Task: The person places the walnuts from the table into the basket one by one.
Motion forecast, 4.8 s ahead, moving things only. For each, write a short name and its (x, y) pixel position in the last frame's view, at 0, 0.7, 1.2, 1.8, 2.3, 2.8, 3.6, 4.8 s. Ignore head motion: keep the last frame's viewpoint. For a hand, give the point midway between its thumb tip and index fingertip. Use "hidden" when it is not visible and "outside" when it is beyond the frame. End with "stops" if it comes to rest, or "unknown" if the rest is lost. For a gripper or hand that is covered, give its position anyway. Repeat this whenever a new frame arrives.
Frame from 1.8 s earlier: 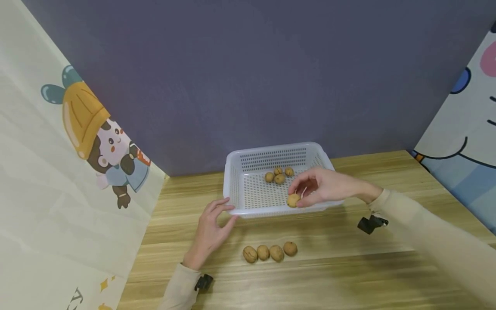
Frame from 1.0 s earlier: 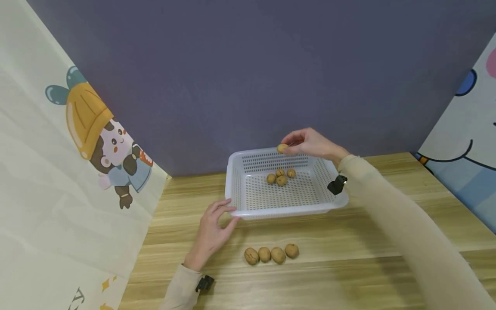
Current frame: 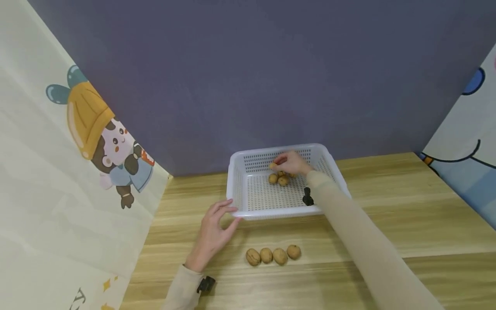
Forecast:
right hand: (275, 166) (275, 169) (271, 161) (270, 181) (276, 216) (286, 244) (294, 258) (298, 252)

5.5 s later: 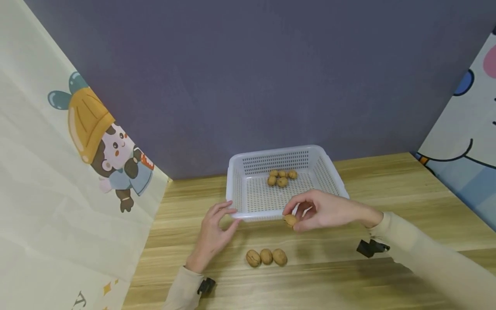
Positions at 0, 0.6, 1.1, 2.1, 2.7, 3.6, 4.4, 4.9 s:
brown walnut: (290, 220) (276, 177) (265, 159) (260, 168) (263, 176) (250, 190) stops
right hand: (292, 224) (281, 178) (265, 160) (261, 168) (266, 177) (263, 168) (271, 205) (278, 248)

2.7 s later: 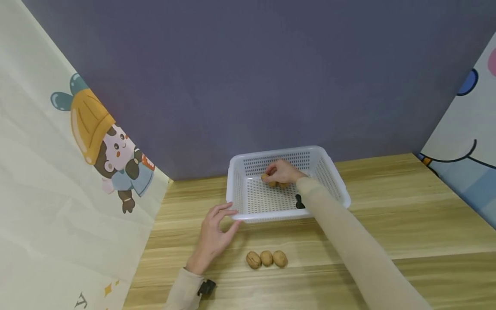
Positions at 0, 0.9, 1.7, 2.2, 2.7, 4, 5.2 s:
brown walnut: (264, 177) (250, 191) stops
brown walnut: (280, 258) (280, 258) (280, 258) (280, 258) (280, 260) (280, 249) (274, 180)
right hand: (267, 178) (264, 169) (272, 207) (278, 250) (281, 265) (283, 253) (277, 179)

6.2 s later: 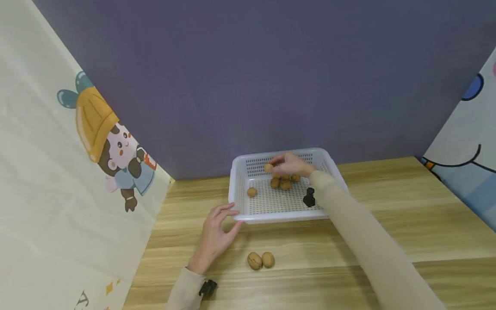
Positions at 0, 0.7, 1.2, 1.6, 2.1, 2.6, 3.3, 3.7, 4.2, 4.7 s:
brown walnut: (269, 168) (268, 174) (248, 183) stops
brown walnut: (268, 259) (268, 259) (268, 259) (268, 259) (268, 259) (268, 259) (267, 261) (267, 262) (265, 260) (261, 244)
right hand: (270, 168) (270, 175) (270, 175) (266, 168) (262, 183) (265, 222) (267, 264) (268, 267) (265, 264) (263, 248)

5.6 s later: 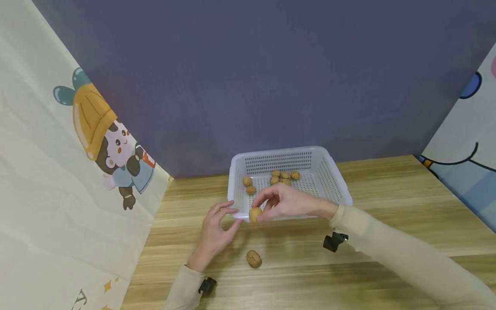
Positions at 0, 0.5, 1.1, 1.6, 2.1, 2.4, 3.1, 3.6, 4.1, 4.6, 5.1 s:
brown walnut: (255, 214) (254, 182) (262, 161) (262, 165) (263, 171) (265, 172) (256, 176) stops
right hand: (258, 216) (255, 182) (262, 161) (264, 164) (265, 171) (267, 172) (264, 162) (257, 180) (259, 252) (257, 266) (258, 269)

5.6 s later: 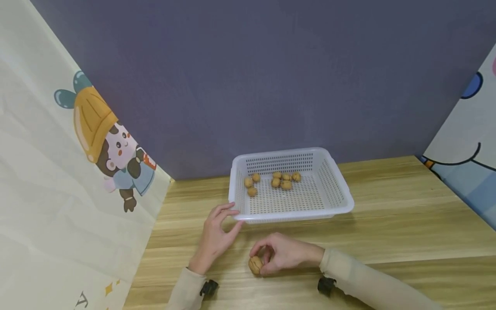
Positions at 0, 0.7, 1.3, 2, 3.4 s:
brown walnut: (255, 265) (254, 247) (252, 188) (259, 162) (265, 175)
right hand: (257, 269) (257, 250) (255, 190) (260, 163) (269, 171)

